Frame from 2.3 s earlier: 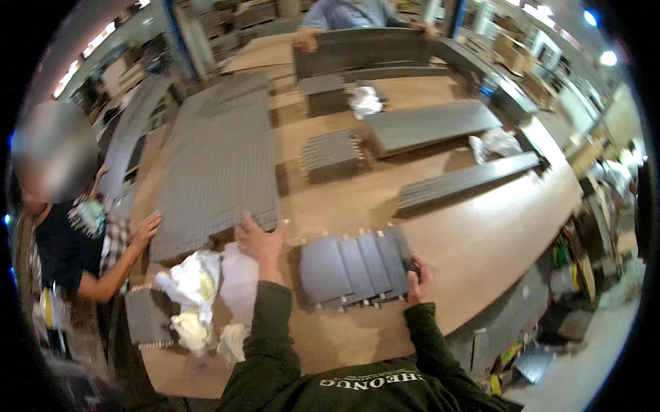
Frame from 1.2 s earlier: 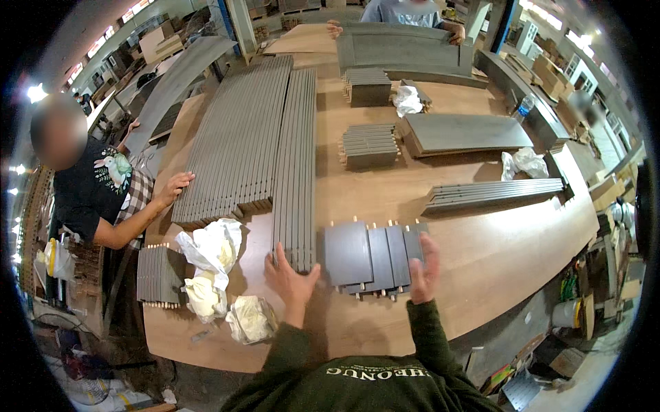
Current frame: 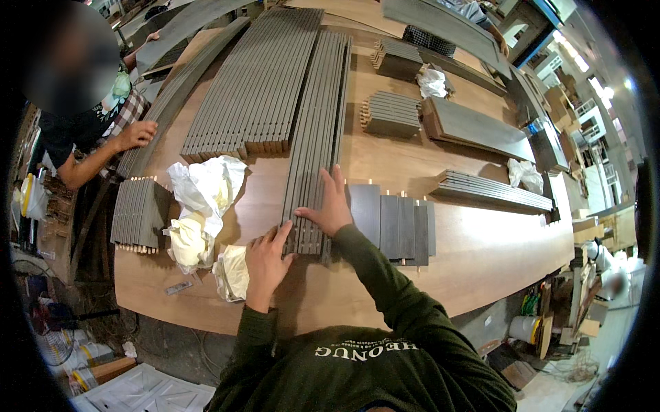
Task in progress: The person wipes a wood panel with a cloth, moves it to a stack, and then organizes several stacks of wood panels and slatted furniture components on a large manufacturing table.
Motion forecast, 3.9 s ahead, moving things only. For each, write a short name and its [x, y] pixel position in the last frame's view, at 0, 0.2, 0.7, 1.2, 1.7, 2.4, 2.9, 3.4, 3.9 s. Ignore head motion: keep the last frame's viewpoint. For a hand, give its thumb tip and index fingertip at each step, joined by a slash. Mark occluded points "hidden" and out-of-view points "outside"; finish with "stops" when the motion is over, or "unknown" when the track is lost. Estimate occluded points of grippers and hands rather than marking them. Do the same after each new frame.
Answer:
bundle of long grey slats: [326, 139] [328, 139] [321, 131] [343, 172] [426, 255] [511, 251] [515, 253] [497, 230] [485, 207]
thin bundle of long grey slats: [303, 134] [296, 133] [297, 121] stops
left hand: [290, 254]/[287, 222] [280, 247]/[276, 218] [329, 255]/[306, 225] [348, 314]/[322, 266] [375, 185]/[410, 183] [460, 215]/[472, 195] [440, 230]/[450, 222] [433, 242]/[437, 251] [489, 191]/[482, 165]
right hand: [299, 213]/[326, 170] [300, 211]/[328, 168] [297, 209]/[325, 168] [344, 207]/[315, 207] [463, 317]/[429, 318] [501, 285]/[510, 255] [531, 272]/[533, 255] [527, 239]/[528, 224] [513, 223]/[519, 201]

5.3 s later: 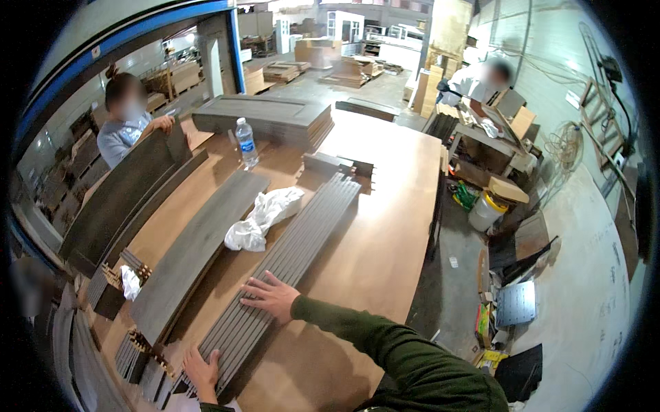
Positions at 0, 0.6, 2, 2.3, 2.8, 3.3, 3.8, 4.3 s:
bundle of long grey slats: [284, 273] [255, 279] stops
thin bundle of long grey slats: outside outside outside hidden outside outside [286, 292] [277, 276]
left hand: [215, 351]/[194, 347] outside/[171, 408] unknown
right hand: [278, 321]/[242, 300] [312, 338]/[306, 309] outside unknown

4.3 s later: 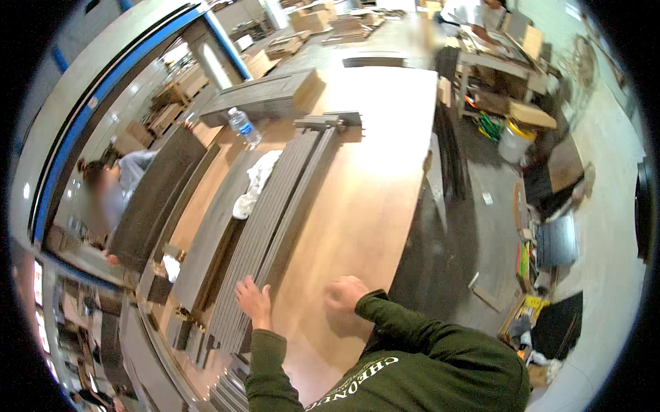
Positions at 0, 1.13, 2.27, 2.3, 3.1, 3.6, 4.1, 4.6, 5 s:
thin bundle of long grey slats: [289, 232] [283, 251] stops
wide bundle of long grey slats: hidden [142, 395] [142, 395] [142, 395] [146, 376] [147, 377] [144, 368] [140, 360] [149, 365]
single long grey slat: [166, 364] [166, 364] [166, 364] [172, 374] [160, 351] [155, 347] [155, 347] [155, 347] hidden
bunch of short doweled grey panels: [231, 389] [242, 388] [233, 376] [233, 376] [234, 382] [229, 385] [230, 385] [218, 396] [216, 396]
left hand: [268, 286]/[253, 280] outside outside outside [196, 390]/[191, 401] [194, 386]/[189, 398] [186, 379]/[170, 383] [181, 375]/[165, 380] [196, 382]/[179, 385]
right hand: [330, 299]/[329, 294] [263, 368]/[264, 351] [258, 362]/[258, 352] [261, 363]/[260, 353] [269, 375]/[265, 372] [271, 379]/[264, 374] [272, 380]/[272, 375] [261, 387]/[260, 383] [258, 386]/[258, 380]

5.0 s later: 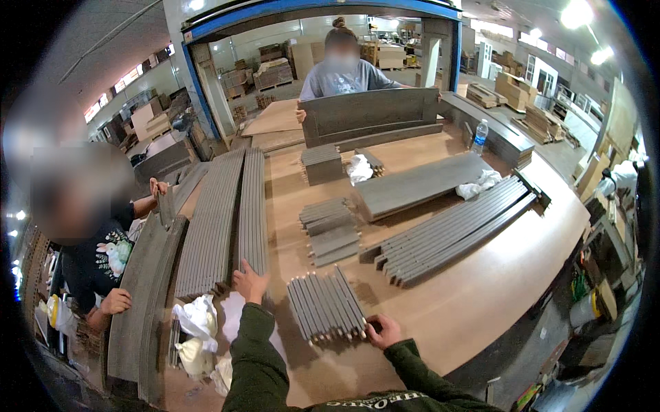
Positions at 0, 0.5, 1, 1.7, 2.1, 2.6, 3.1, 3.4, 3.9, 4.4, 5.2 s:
wide bundle of long grey slats: [252, 216] [274, 277] [309, 313] [288, 366] [303, 375] [316, 375] [366, 404] outside [486, 397] [516, 325] [498, 262]
left hand: [269, 273]/[242, 261] [287, 346]/[252, 332] [317, 405]/[275, 395] outside/[290, 410] outside outside outside/[389, 409] outside/[384, 405] [418, 402]/[435, 377] [465, 345]/[469, 327] [493, 272]/[466, 295]
right hand: [368, 325]/[369, 320] [368, 323]/[368, 316] [390, 374]/[384, 361] [286, 392]/[301, 350] [316, 407]/[314, 370] outside/[357, 387] outside outside [521, 403]/[522, 377] [551, 325]/[545, 299] [534, 256]/[524, 231]

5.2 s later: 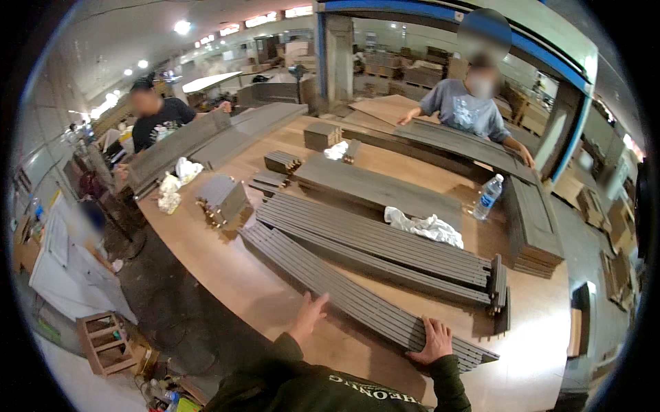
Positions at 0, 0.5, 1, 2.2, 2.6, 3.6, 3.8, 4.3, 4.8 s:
wide bundle of long grey slats: [351, 301] [359, 289] [358, 288] [372, 267] [381, 274] [388, 273] stops
left hand: [327, 295]/[305, 295] [303, 264]/[285, 267] [295, 256]/[294, 266] [279, 228]/[279, 234] [296, 237]/[291, 207] [352, 280]/[370, 249] stops
right hand: [410, 355]/[426, 318] [412, 328]/[425, 289] [402, 327]/[422, 295] [447, 285]/[477, 290] [491, 308]/[491, 310] [498, 288]/[491, 283] [511, 277]/[497, 272] [485, 265]/[479, 261] [504, 288]/[525, 306]

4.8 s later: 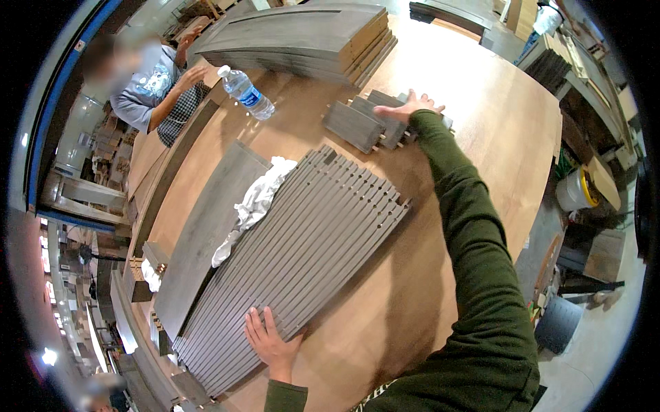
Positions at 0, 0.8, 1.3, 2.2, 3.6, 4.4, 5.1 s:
bunch of small doweled grey blocks: [373, 119] [371, 142] [380, 149] stops
small doweled grey block: [431, 115] [395, 141] [432, 156] [356, 278] [394, 276] [411, 265] [459, 240]
long grooved grey slat: hidden [307, 328] [307, 328] [307, 328] [351, 297] [316, 345] [324, 338]
left hand: [303, 330]/[264, 309] [303, 327]/[267, 304] [306, 319]/[266, 299] [351, 266]/[344, 247] [373, 294]/[344, 272] [410, 263]/[402, 256] [367, 304]/[362, 299]
right hand: [380, 116]/[418, 92] [377, 147]/[388, 113] [440, 173]/[451, 140] [408, 218]/[409, 183] [430, 245]/[422, 219] [464, 262]/[465, 219] [440, 242]/[435, 201]

